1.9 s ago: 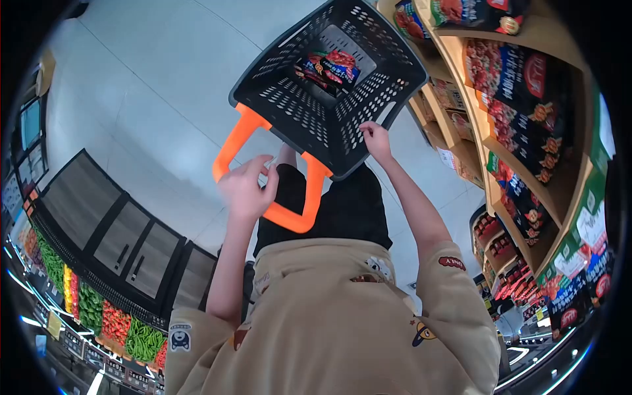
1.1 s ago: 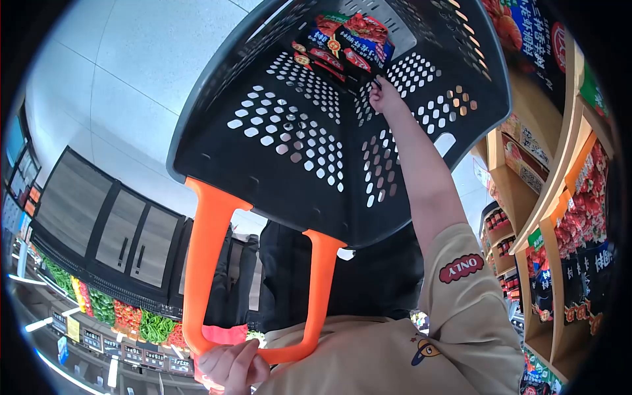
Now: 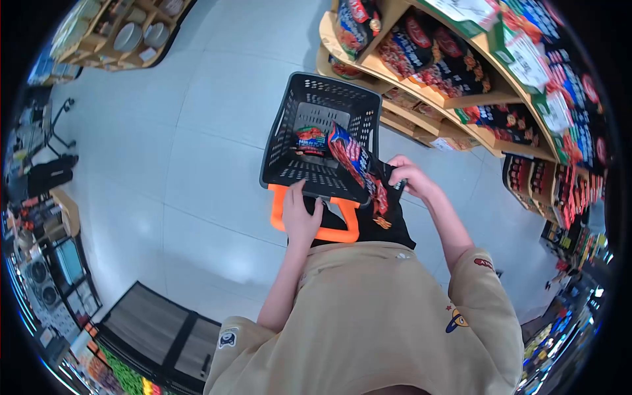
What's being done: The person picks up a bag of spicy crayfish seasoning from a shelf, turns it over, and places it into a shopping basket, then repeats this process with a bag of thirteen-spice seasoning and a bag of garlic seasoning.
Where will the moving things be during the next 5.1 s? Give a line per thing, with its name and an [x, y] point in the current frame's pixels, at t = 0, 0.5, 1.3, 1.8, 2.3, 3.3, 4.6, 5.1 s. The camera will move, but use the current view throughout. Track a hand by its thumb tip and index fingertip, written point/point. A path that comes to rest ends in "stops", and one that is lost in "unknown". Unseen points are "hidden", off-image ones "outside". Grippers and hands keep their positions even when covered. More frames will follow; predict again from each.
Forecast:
black and blue spicy crayfish seasoning bag: [361, 170] [460, 255] [480, 219] [489, 223] [488, 223] [490, 231] [491, 252] [483, 245]
left hand: [316, 201]/[304, 184] [403, 230]/[390, 232] [449, 232]/[444, 242] [464, 237]/[457, 245] [463, 236]/[454, 246] [466, 242]/[459, 252] [467, 260]/[481, 251] [468, 254]/[480, 245]
right hand: [390, 176]/[385, 170] [491, 205]/[483, 184] [467, 259]/[466, 241] [470, 260]/[470, 241] [470, 260]/[469, 242] [471, 264]/[470, 247] [462, 303]/[473, 292] [491, 294]/[504, 289]

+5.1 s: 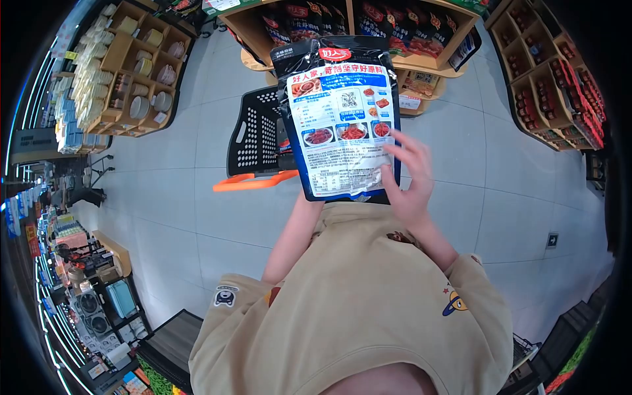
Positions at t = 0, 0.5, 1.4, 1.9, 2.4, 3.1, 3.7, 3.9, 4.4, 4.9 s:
black and blue spicy crayfish seasoning bag: [341, 120] [355, 117] [317, 98] [322, 51] [311, 22] outside outside outside stops
left hand: [315, 134]/[342, 123] [326, 130]/[351, 120] [290, 114]/[321, 98] [338, 89]/[308, 58] [287, 52]/[293, 57] outside outside outside outside [305, 135]/[297, 133]
right hand: [384, 169]/[389, 148] [384, 160]/[413, 118] [352, 127]/[374, 89] [340, 59]/[332, 63] [347, 4]/[342, 10] unknown

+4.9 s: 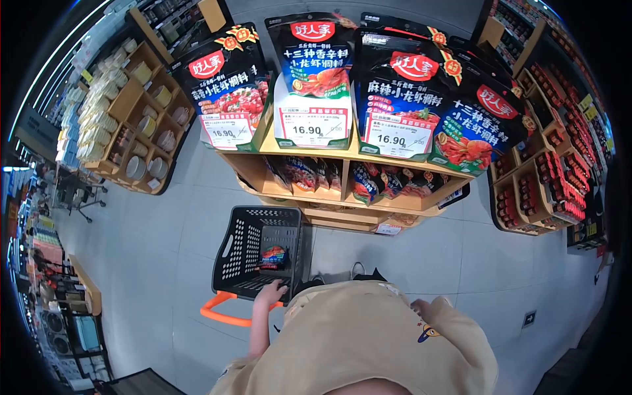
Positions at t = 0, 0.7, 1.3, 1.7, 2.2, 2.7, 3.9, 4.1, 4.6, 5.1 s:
blue and green thirteen-spice seasoning bag: [274, 257] [274, 257] [274, 257] [274, 257] [271, 256] [278, 245] [315, 206] [313, 211] [312, 192] [290, 214]
left hand: [286, 286]/[279, 279] [241, 299]/[229, 293] [219, 309]/[207, 306] [222, 312]/[211, 312] [219, 311]/[208, 313] [220, 309]/[209, 309] [271, 230]/[292, 225] [272, 230]/[291, 225] [286, 229]/[254, 222] unknown
right hand: [410, 307]/[410, 308] [386, 235]/[383, 238] [305, 263]/[304, 267] [270, 262]/[274, 261] [274, 259]/[276, 259] [270, 253]/[274, 257] [345, 241]/[340, 229] [344, 239]/[339, 229] [342, 233]/[341, 226] [314, 297]/[301, 292]

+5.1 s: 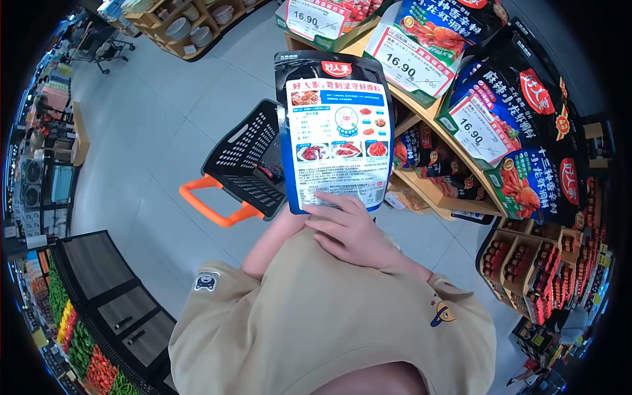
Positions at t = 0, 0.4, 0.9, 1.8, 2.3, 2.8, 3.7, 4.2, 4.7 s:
blue and green thirteen-spice seasoning bag: [335, 133] [328, 134] hidden hidden hidden hidden [411, 97] [448, 4] outside
right hand: [322, 237]/[313, 225] [318, 242]/[312, 235] [339, 227]/[333, 223] [376, 177]/[390, 152] [395, 174]/[403, 151] [395, 124]/[397, 87] [476, 32]/[471, 61] unknown

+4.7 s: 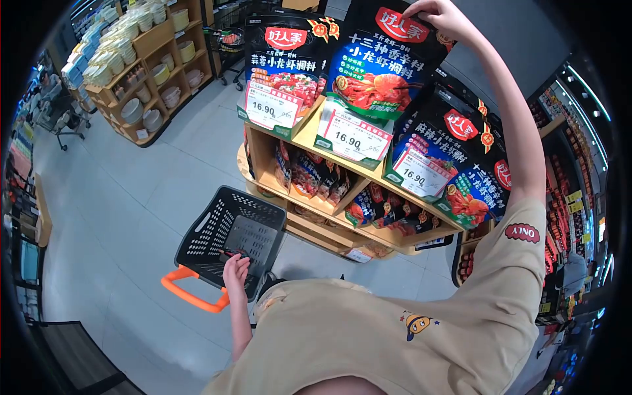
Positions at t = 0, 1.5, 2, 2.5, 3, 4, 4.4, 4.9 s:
blue and green thirteen-spice seasoning bag: [385, 59] [369, 93] [363, 100] [363, 100] [363, 100] hidden hidden hidden
left hand: [231, 260]/[239, 255] [229, 259]/[237, 254] [186, 274]/[175, 267] [183, 294]/[165, 297] [182, 287]/[167, 286] [180, 286]/[168, 287] [182, 295]/[175, 300] [179, 282]/[166, 287]
right hand: [434, 19]/[411, 14] [398, 49]/[393, 48] [355, 100]/[345, 98] [292, 197]/[288, 197] [294, 262]/[295, 263] [245, 262]/[241, 263] [243, 266]/[242, 264] [236, 256]/[234, 257]

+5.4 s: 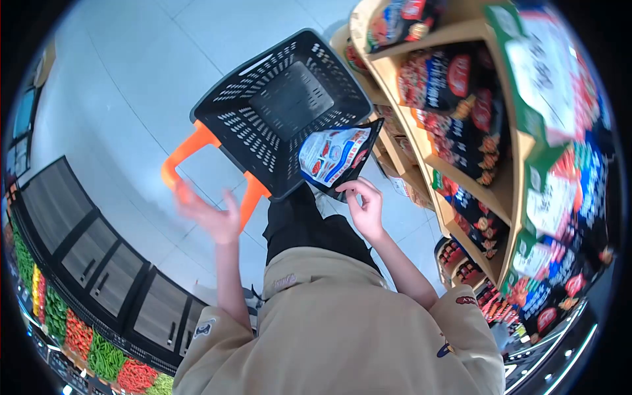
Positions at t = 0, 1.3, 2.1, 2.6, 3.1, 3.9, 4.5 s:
blue and green thirteen-spice seasoning bag: [338, 158] [435, 258] [419, 239] [426, 245] [426, 244] [429, 244] [426, 248]
left hand: [225, 187]/[181, 184] [443, 306]/[440, 297] [418, 271]/[424, 262] [396, 267]/[400, 260] [368, 270]/[373, 262] [387, 286]/[401, 277] [399, 321]/[418, 280]
right hand: [351, 192]/[342, 190] [412, 320]/[423, 302] [396, 314]/[406, 299] [395, 315]/[407, 301] [396, 313]/[407, 300] [399, 313]/[410, 301] [372, 350]/[403, 347]

